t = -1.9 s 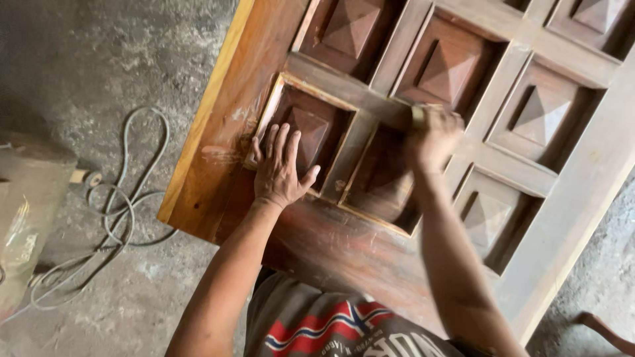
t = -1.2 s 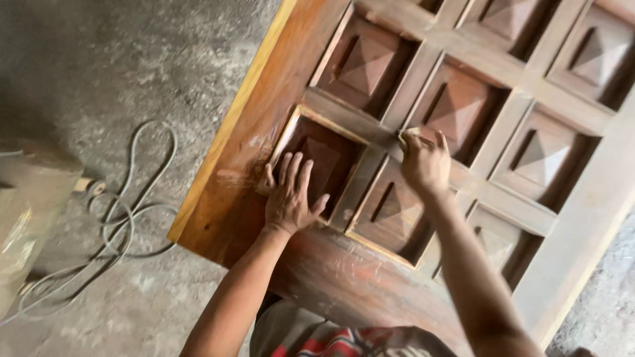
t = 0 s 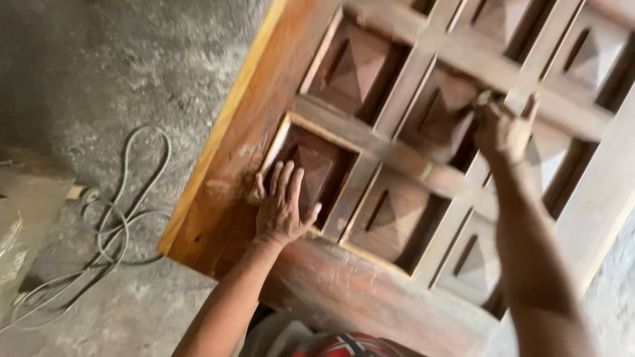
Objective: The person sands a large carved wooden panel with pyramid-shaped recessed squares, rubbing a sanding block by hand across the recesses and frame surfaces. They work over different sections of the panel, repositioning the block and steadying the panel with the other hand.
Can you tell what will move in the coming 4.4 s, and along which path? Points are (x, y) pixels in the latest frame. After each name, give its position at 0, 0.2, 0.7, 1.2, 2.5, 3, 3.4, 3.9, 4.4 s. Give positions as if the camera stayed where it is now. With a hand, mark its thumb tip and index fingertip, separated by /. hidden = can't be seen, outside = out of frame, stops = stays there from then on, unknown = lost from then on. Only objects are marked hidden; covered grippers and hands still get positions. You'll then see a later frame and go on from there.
folded sandpaper block: (484, 101) (435, 78) (482, 71) (474, 92) (472, 156) (408, 116) (418, 142) (419, 134) (452, 160)
right hand: (471, 97)/(464, 91) (444, 85)/(437, 71) (476, 89)/(469, 81) (469, 98)/(455, 92) (473, 154)/(466, 150) (410, 134)/(412, 138) (430, 150)/(423, 147) (424, 139)/(428, 141) (463, 149)/(460, 138)

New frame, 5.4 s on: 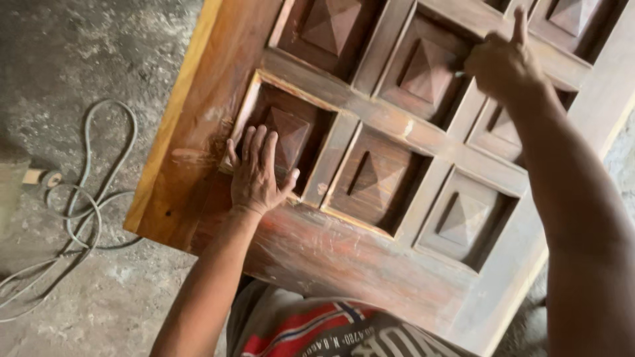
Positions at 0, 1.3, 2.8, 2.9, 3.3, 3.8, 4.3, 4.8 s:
folded sandpaper block: (466, 69) (392, 62) (182, 183) (190, 202) outside (199, 144) (199, 133) (212, 149)
left hand: (296, 170)/(272, 133) (296, 167)/(272, 130) (176, 191)/(192, 183) (183, 200)/(203, 198) outside (193, 135)/(211, 135) (187, 132)/(209, 138) (208, 141)/(234, 150)
right hand: (469, 97)/(461, 98) (398, 50)/(396, 53) (276, 164)/(292, 159) (281, 158)/(311, 150) (279, 180)/(306, 171) (281, 186)/(306, 177) stops

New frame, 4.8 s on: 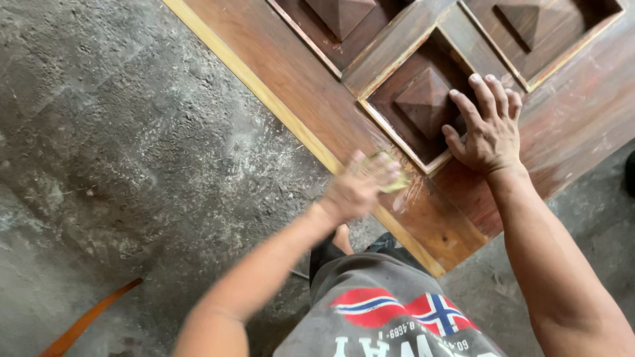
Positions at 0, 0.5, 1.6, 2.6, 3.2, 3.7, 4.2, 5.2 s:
folded sandpaper block: (387, 176) (386, 185) (301, 136) outside (270, 102) (222, 52) outside outside
left hand: (376, 175)/(398, 155) (398, 210)/(389, 181) (318, 147)/(339, 151) outside/(193, 6) (266, 92)/(265, 100) (204, 28)/(208, 51) outside outside
right hand: (445, 128)/(455, 94) (442, 119)/(453, 87) (422, 147)/(424, 111) (432, 168)/(435, 128) (326, 113)/(346, 84) (224, 61)/(244, 49) outside (302, 21)/(313, 9)

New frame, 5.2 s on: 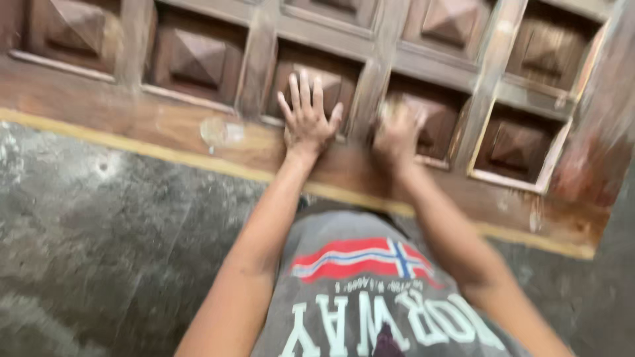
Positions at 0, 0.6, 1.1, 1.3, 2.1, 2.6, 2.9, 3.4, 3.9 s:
folded sandpaper block: (391, 111) (364, 121) (371, 138) (407, 158) (383, 182) (423, 154) (388, 150) (396, 165) (415, 169)
left hand: (342, 104)/(316, 71) (344, 104)/(317, 75) (340, 100)/(317, 73) (344, 125)/(331, 103) (370, 173)/(377, 173) (356, 134)/(347, 115) (336, 120)/(307, 89) (327, 123)/(301, 93) (325, 122)/(299, 93)
right hand: (383, 142)/(385, 129) (366, 116)/(357, 100) (379, 147)/(378, 141) (423, 144)/(418, 144) (393, 201)/(388, 182) (420, 161)/(418, 156) (386, 151)/(388, 154) (389, 164)/(393, 166) (400, 165)/(401, 165)

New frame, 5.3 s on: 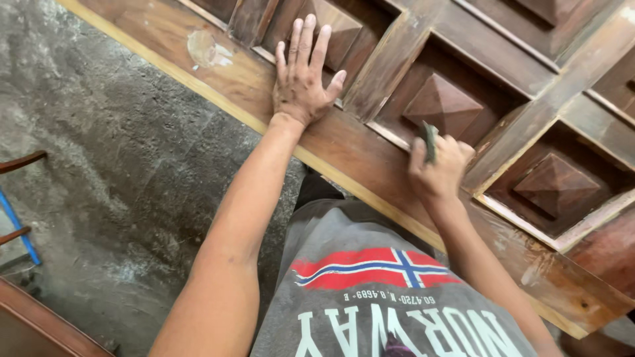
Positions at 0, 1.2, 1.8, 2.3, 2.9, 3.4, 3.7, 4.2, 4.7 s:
folded sandpaper block: (430, 142) (431, 138) (373, 124) (385, 116) (433, 48) (445, 51) (431, 66) (454, 76) (516, 100)
left hand: (341, 71)/(324, 24) (342, 72)/(326, 26) (348, 76)/(328, 28) (358, 76)/(335, 26) (363, 79)/(339, 27) (367, 73)/(344, 22) (367, 74)/(343, 22) stops
right hand: (413, 137)/(416, 141) (418, 139)/(422, 132) (373, 112)/(381, 108) (380, 109)/(383, 115) (419, 59)/(419, 67) (432, 70)/(443, 85) (424, 90)/(425, 97) (454, 75)/(465, 87) (492, 83)/(497, 85)

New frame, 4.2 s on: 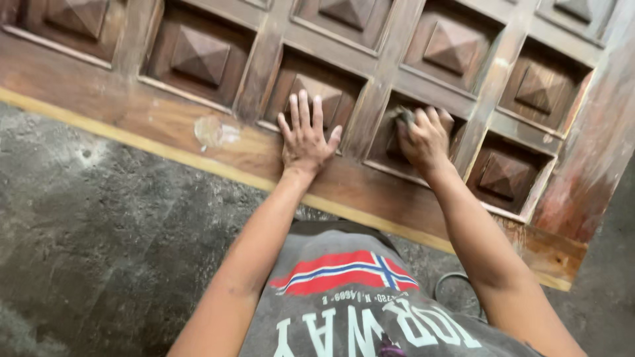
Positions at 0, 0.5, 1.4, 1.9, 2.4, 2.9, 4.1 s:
folded sandpaper block: (404, 118) (449, 126) (494, 101) (466, 122) (401, 108) (418, 109) (413, 141)
left hand: (339, 129)/(316, 96) (339, 131)/(314, 99) (331, 132)/(307, 99) (322, 133)/(301, 101) (319, 133)/(299, 101) (325, 133)/(304, 101) (356, 145)/(336, 116)
right hand: (405, 117)/(413, 124) (430, 118)/(433, 119) (479, 114)/(482, 104) (472, 127)/(492, 96) (411, 103)/(420, 105) (408, 100)/(412, 99) (419, 130)/(421, 126)

